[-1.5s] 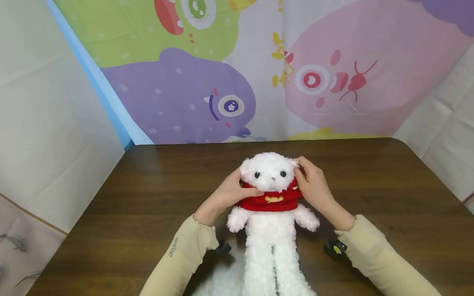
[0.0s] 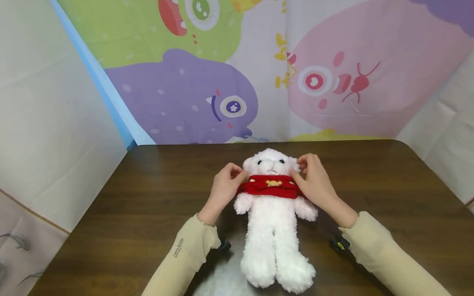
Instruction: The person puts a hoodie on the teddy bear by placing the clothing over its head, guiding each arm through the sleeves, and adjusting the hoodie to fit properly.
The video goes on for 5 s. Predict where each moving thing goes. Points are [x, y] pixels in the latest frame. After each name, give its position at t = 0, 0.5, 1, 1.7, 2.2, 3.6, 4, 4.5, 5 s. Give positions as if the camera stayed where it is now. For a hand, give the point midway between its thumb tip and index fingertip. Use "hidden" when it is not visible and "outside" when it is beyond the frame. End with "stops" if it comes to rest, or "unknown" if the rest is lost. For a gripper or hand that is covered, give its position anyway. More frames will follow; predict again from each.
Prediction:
white teddy bear: [273, 214] [272, 213] [275, 213] [273, 221] [267, 217] [277, 198] [273, 200] [270, 199] [269, 198]
red knit hoodie: [272, 186] [271, 185] [273, 185] [273, 193] [270, 190] [275, 178] [271, 180] [266, 178] [266, 177]
left hand: [244, 173] [244, 189] [247, 194] [248, 205] [243, 199] [249, 188] [248, 188] [242, 184] [248, 184]
right hand: [289, 167] [287, 193] [287, 196] [290, 202] [293, 205] [293, 191] [287, 195] [287, 192] [281, 191]

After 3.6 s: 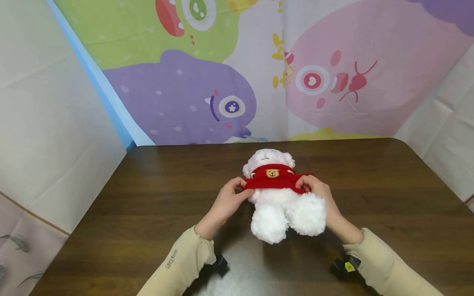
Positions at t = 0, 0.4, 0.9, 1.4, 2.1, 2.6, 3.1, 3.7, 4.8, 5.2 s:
left hand: [248, 188] [247, 188] [241, 184] [246, 184] [249, 184] [250, 188] [248, 199] [256, 181] [241, 184] [242, 183]
right hand: [292, 190] [286, 194] [285, 192] [280, 191] [277, 194] [283, 191] [281, 198] [281, 187] [293, 196] [267, 186]

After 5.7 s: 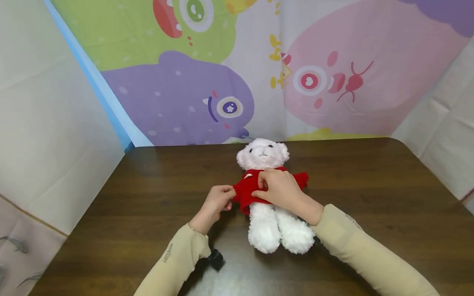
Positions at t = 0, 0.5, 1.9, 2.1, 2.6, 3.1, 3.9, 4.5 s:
white teddy bear: [270, 206] [268, 205] [274, 198] [272, 201] [268, 201] [254, 203] [258, 205] [258, 205]
red knit hoodie: [265, 187] [268, 186] [271, 176] [268, 180] [265, 181] [258, 184] [254, 186] [259, 186]
left hand: [235, 190] [242, 191] [216, 177] [234, 172] [234, 174] [230, 172] [232, 180] [242, 179]
right hand: [255, 189] [254, 186] [268, 170] [263, 172] [262, 176] [250, 187] [254, 184] [283, 185]

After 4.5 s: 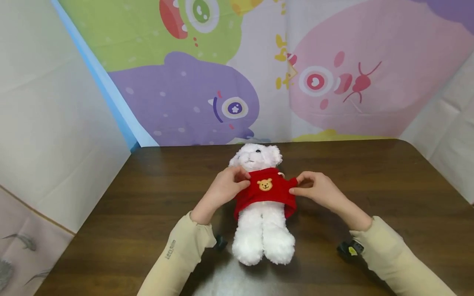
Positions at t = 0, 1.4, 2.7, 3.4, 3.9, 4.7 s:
red knit hoodie: [264, 187] [258, 189] [254, 187] [256, 186] [264, 184] [262, 181]
left hand: [247, 180] [277, 185] [275, 179] [274, 179] [271, 179] [246, 194]
right hand: [288, 187] [285, 188] [285, 173] [284, 174] [284, 173] [276, 188]

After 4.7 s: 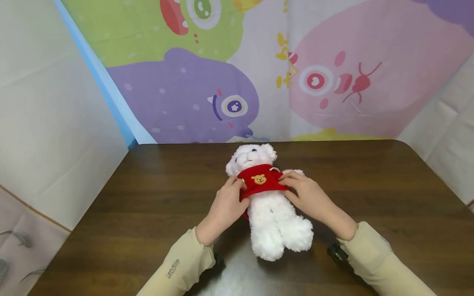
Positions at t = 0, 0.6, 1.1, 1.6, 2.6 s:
right hand: [275, 187] [279, 196] [277, 189] [277, 188] [280, 186]

